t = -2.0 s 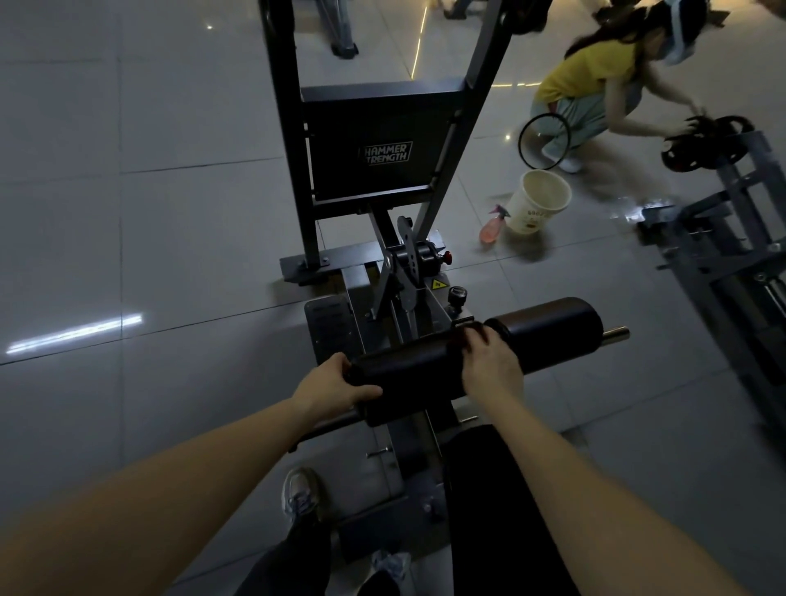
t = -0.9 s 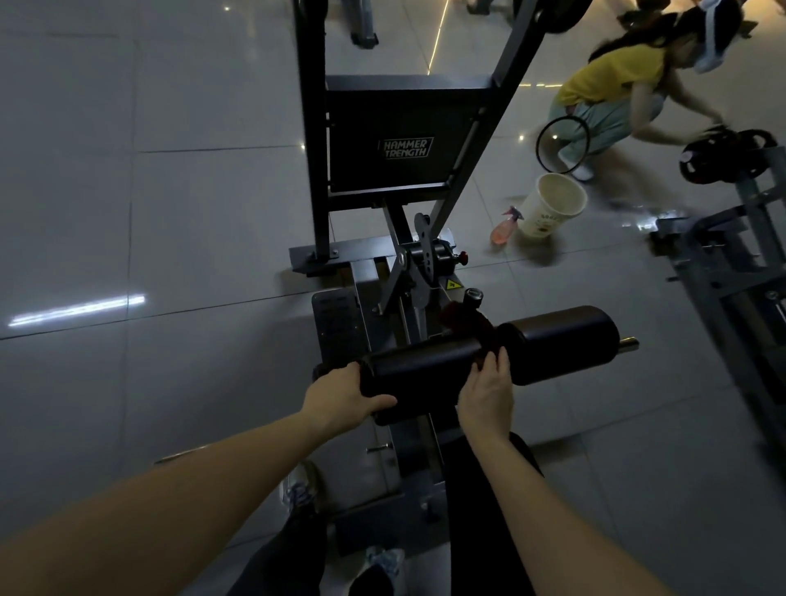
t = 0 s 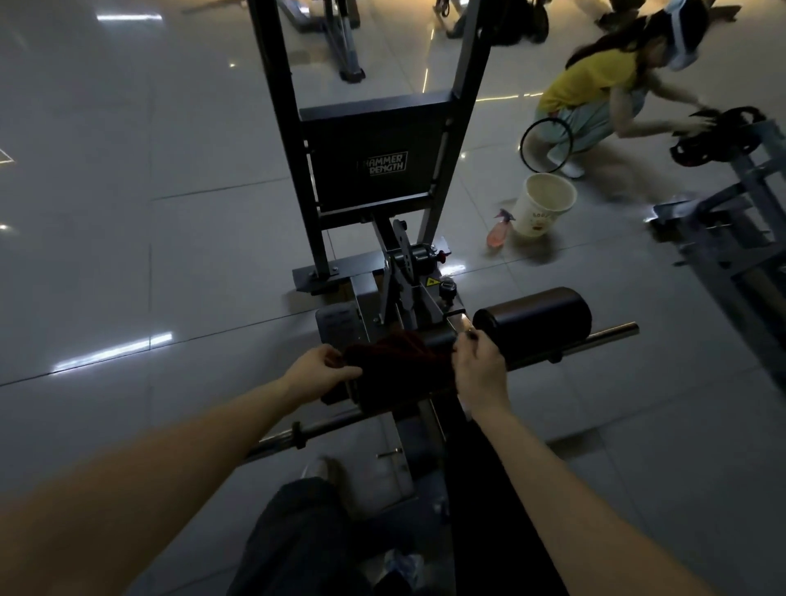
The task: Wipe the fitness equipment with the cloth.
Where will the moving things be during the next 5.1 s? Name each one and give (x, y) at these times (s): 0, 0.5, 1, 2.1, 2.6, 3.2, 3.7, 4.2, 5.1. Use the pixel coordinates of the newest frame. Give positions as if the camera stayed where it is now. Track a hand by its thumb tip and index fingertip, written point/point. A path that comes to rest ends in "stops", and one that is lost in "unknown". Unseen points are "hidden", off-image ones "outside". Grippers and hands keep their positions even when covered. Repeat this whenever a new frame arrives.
dark red cloth: (395, 366) (416, 346) (389, 348) (436, 321) (372, 358) (367, 356) (386, 337) (410, 319) (382, 330)
left hand: (362, 367)/(346, 365) (376, 375)/(358, 354) (360, 380)/(362, 365) (367, 376)/(368, 357) (368, 382)/(364, 349) (362, 383)/(358, 350) (368, 381)/(352, 352) (371, 375)/(353, 351) (364, 373)/(368, 349)
right hand: (462, 335)/(453, 352) (400, 343)/(429, 321) (370, 358)/(376, 345) (434, 338)/(435, 319) (365, 387)/(364, 355) (357, 389)/(360, 357) (382, 361)/(379, 343) (401, 333)/(402, 328) (386, 351)/(384, 334)

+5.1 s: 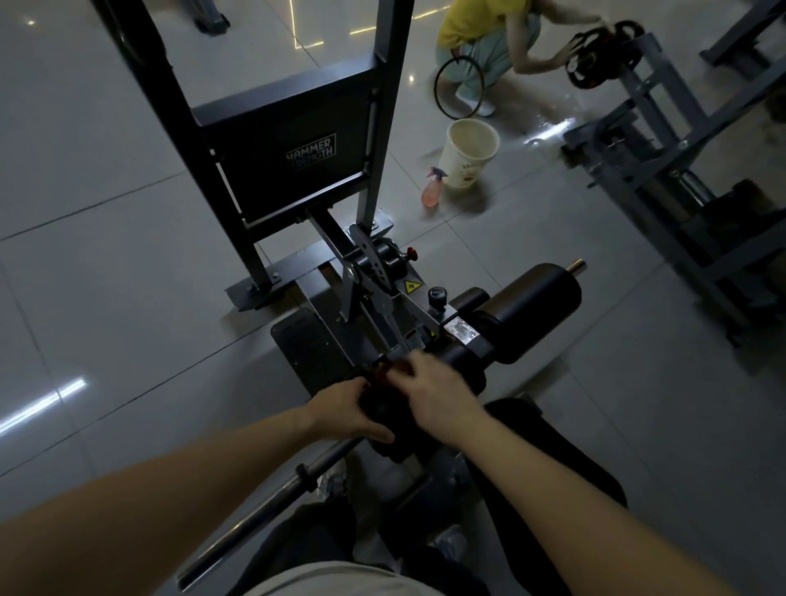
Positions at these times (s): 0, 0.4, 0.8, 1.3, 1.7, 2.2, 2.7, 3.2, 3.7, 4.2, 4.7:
dark red cloth: (393, 374) (369, 389) (465, 352) (461, 339) (455, 321) (428, 294) (437, 299) (466, 245) (422, 275) stops
left hand: (392, 431)/(382, 397) (380, 433)/(375, 407) (413, 405)/(387, 376) (420, 417)/(392, 390) (421, 412)/(396, 386) (422, 412)/(399, 389) (421, 413)/(398, 389) (423, 391)/(400, 367) (404, 277)/(411, 270) (404, 286)/(406, 270) (418, 282)/(405, 267)
right hand: (406, 397)/(395, 377) (373, 415)/(370, 406) (481, 347)/(472, 324) (474, 345)/(457, 322) (462, 300)/(462, 291) (419, 294)/(435, 284) (440, 276)/(448, 285) (466, 232)/(475, 240) (435, 279)/(435, 278) (420, 283)/(432, 279) (422, 282)/(431, 266)

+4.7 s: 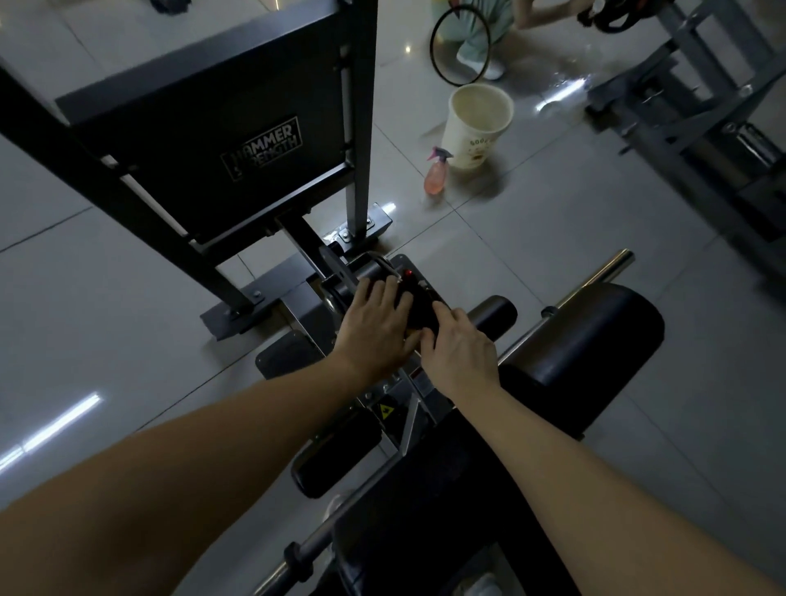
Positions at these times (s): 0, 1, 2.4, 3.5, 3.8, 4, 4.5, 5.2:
dark red cloth: (418, 307) (418, 297) (313, 248) (341, 276) (353, 273) (353, 271) (389, 242) (355, 241)
left hand: (420, 323)/(400, 299) (407, 282)/(397, 274) (329, 245)/(327, 253) (405, 282)/(401, 267) (412, 278)/(401, 270) (420, 266)/(405, 274) (378, 217)/(378, 221) (357, 256)/(367, 258)
right hand: (425, 324)/(436, 297) (431, 325)/(436, 312) (428, 323)/(436, 316) (427, 324)/(433, 331) stops

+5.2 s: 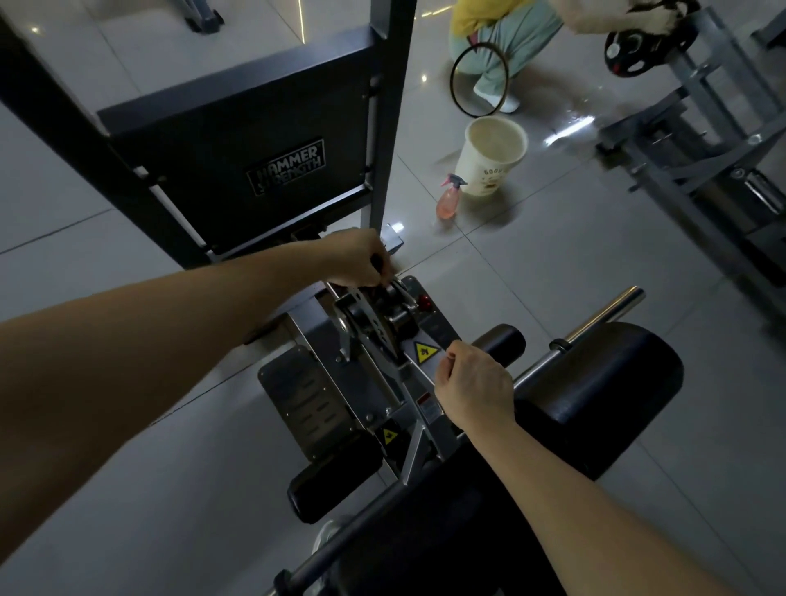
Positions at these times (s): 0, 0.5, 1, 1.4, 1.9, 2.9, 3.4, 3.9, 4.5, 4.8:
dark red cloth: (375, 264) (333, 281) (339, 274) (356, 307) (350, 255) (374, 325) (387, 382) (297, 536) outside outside
left hand: (376, 279)/(386, 282) (343, 278)/(336, 271) (361, 282)/(353, 271) (375, 311)/(380, 315) (369, 259)/(368, 255) (390, 362)/(395, 327) (382, 408)/(402, 383) (298, 518)/(310, 506) outside outside
right hand: (443, 352)/(448, 361) (444, 352)/(449, 361) (443, 353)/(448, 364) (446, 353)/(451, 368) (445, 356)/(448, 366) (444, 355)/(449, 361) (426, 356)/(452, 344) (454, 498)/(476, 458) outside outside

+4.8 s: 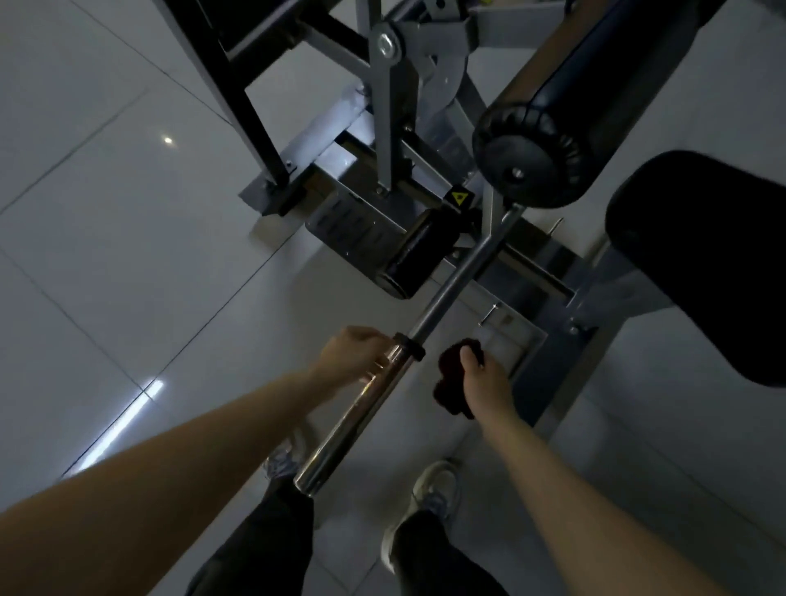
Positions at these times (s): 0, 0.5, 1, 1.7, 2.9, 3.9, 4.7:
dark red cloth: (456, 379) (383, 384) (390, 365) (396, 378) (332, 476) (380, 394) (383, 398)
left hand: (385, 343)/(394, 351) (371, 374)/(376, 359) (368, 323)/(363, 327) (418, 368)/(408, 366) (338, 466)/(330, 458) (402, 388)/(387, 374) (402, 391)/(392, 379)
right hand: (463, 346)/(462, 350) (368, 393)/(386, 350) (411, 377)/(410, 371) (413, 362)/(410, 365) (321, 473)/(322, 462) (390, 380)/(386, 378) (389, 384)/(389, 385)

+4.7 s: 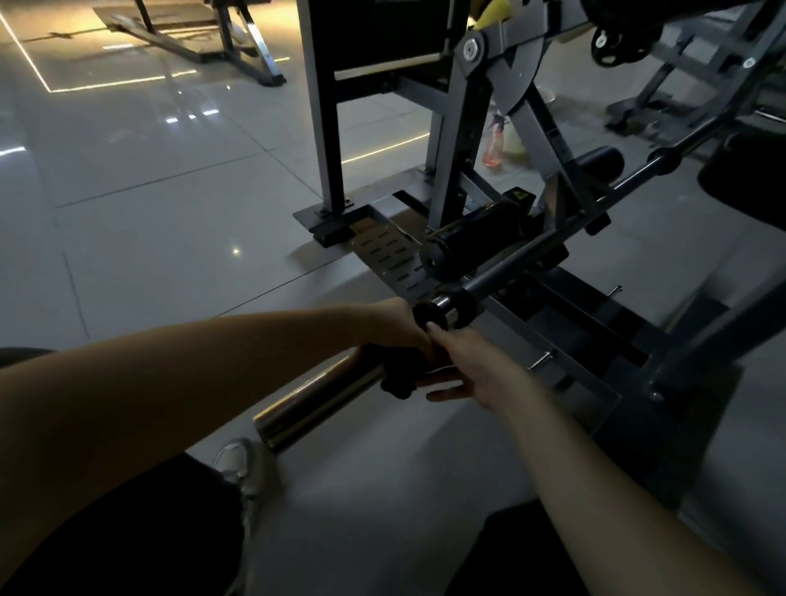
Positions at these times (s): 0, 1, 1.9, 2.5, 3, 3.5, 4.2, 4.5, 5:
dark red cloth: (408, 362) (280, 469) (301, 441) (375, 374) (433, 330) (459, 317) (517, 271) (511, 272) (553, 238)
left hand: (437, 354)/(423, 343) (267, 405)/(292, 409) (340, 412)/(329, 419) unknown
right hand: (423, 327)/(420, 345) (271, 397)/(285, 393) (327, 403)/(326, 435) (373, 372)/(348, 363) (437, 317)/(422, 353) (493, 304)/(496, 324) (493, 264)/(502, 274) (519, 258)/(518, 272) (561, 234)/(556, 246)

